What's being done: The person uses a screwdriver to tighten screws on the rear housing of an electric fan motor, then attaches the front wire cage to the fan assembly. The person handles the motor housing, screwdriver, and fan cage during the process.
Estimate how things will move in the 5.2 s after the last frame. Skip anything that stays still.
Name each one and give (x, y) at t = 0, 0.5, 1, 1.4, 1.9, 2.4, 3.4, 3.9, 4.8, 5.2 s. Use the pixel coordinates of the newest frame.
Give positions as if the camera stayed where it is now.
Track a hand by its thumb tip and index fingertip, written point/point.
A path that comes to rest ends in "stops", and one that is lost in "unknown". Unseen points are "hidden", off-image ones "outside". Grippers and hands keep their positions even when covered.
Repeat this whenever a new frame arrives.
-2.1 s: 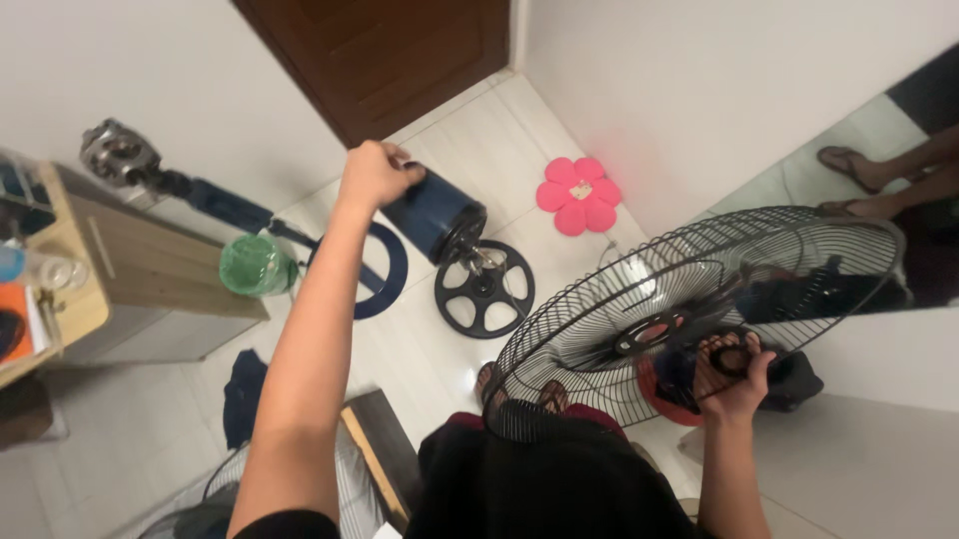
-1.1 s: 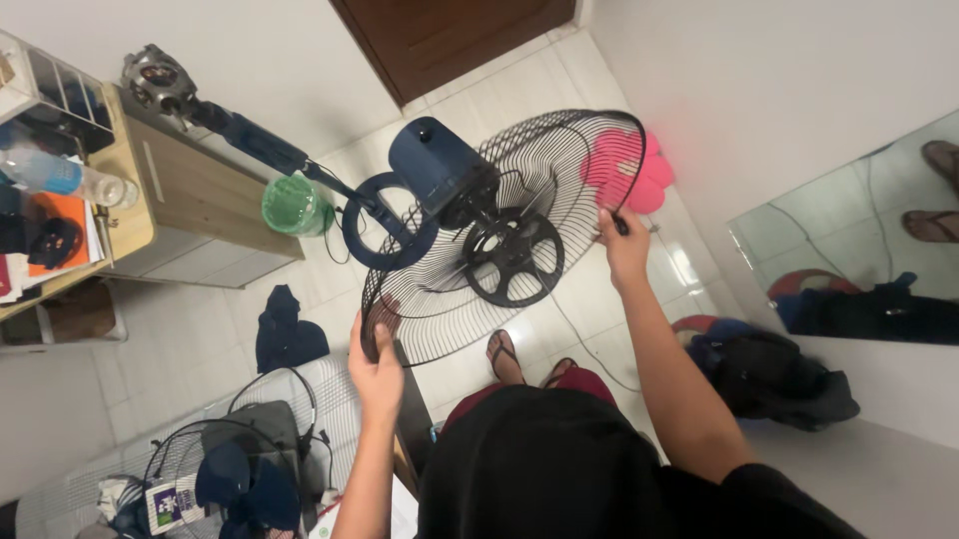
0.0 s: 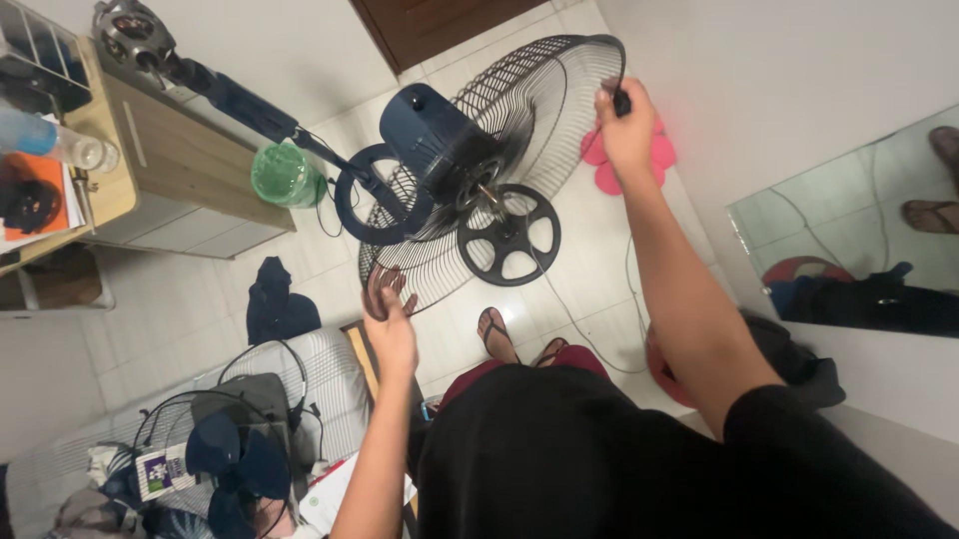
black wire fan cage: (487, 177) (486, 179) (481, 174) (482, 177) (467, 180) (483, 172) (459, 177) (465, 170) (459, 178) (460, 177)
black plastic lock nut: (620, 102) (546, 222) (486, 192) (489, 194) (498, 204) (483, 205) (506, 217) (476, 187) (456, 190) (455, 191)
left hand: (387, 289)/(379, 269) (384, 287)/(381, 273) (388, 286)/(375, 273) (450, 337)/(453, 336) (391, 204)/(341, 146) (373, 298)/(387, 173) (408, 110)/(425, 148) (412, 106)/(429, 144) (403, 114)/(423, 151) (403, 109)/(425, 147)
right hand: (600, 92)/(607, 84) (527, 220)/(531, 208) (461, 198)/(487, 163) (469, 196)/(488, 164) (479, 205)/(487, 175) (455, 212)/(481, 175) (482, 226)/(517, 188) (453, 208)/(493, 179) (472, 169)/(465, 200) (474, 180)/(444, 222)

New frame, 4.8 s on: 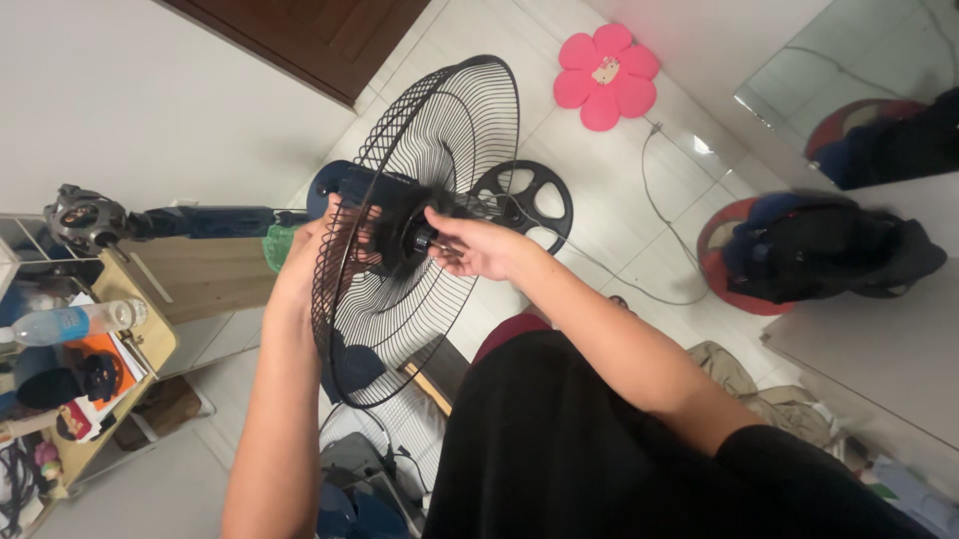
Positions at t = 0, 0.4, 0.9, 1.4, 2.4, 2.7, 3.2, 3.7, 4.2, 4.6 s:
left hand: (331, 198)/(371, 218) (328, 194)/(370, 213) (343, 192)/(381, 215) (349, 197)/(380, 224) (352, 193)/(387, 211) (349, 198)/(383, 218) (347, 195)/(381, 215) (354, 191)/(390, 211) stops
right hand: (428, 209)/(436, 239) (437, 214)/(427, 266) (426, 258)/(438, 220) (429, 237)/(448, 219) (489, 244)/(465, 229) (454, 249)/(439, 224) (443, 209)/(465, 224) (445, 236)/(455, 206) (448, 198)/(461, 221) (450, 201)/(461, 224)

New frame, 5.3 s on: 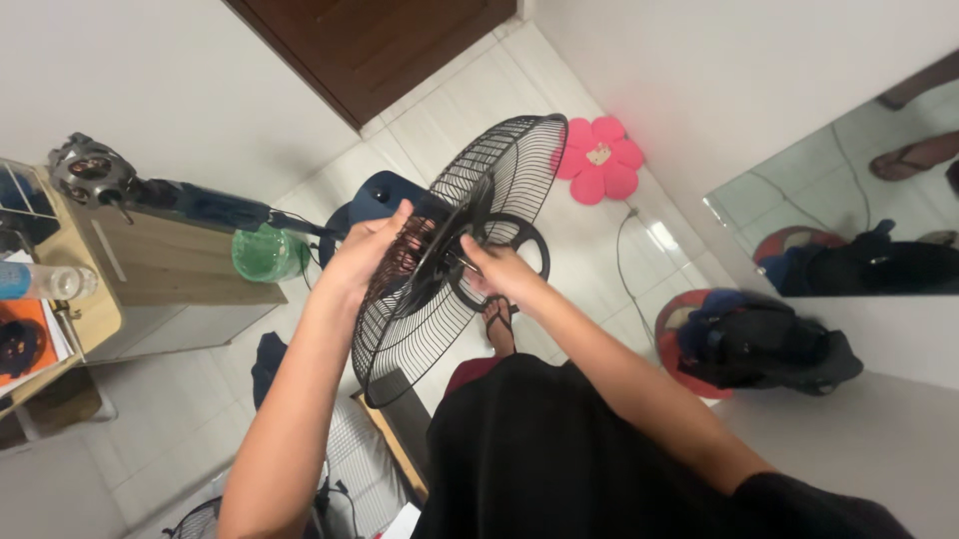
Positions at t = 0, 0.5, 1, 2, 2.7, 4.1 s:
black wire fan cage: (453, 255) (450, 252) (452, 249) (372, 198) (296, 165) (303, 171)
black plastic lock nut: (454, 256) (454, 250) (452, 248) (382, 204) (338, 186) (339, 186)
left hand: (404, 202)/(425, 226) (404, 200)/(423, 228) (406, 190)/(424, 221) (312, 139)/(324, 175) (229, 97)/(261, 134) (215, 95)/(249, 133)
right hand: (462, 239)/(464, 273) (462, 248)/(462, 257) (449, 237)/(458, 259) (402, 200)/(413, 207) (325, 230)/(369, 175) (330, 221)/(344, 173)

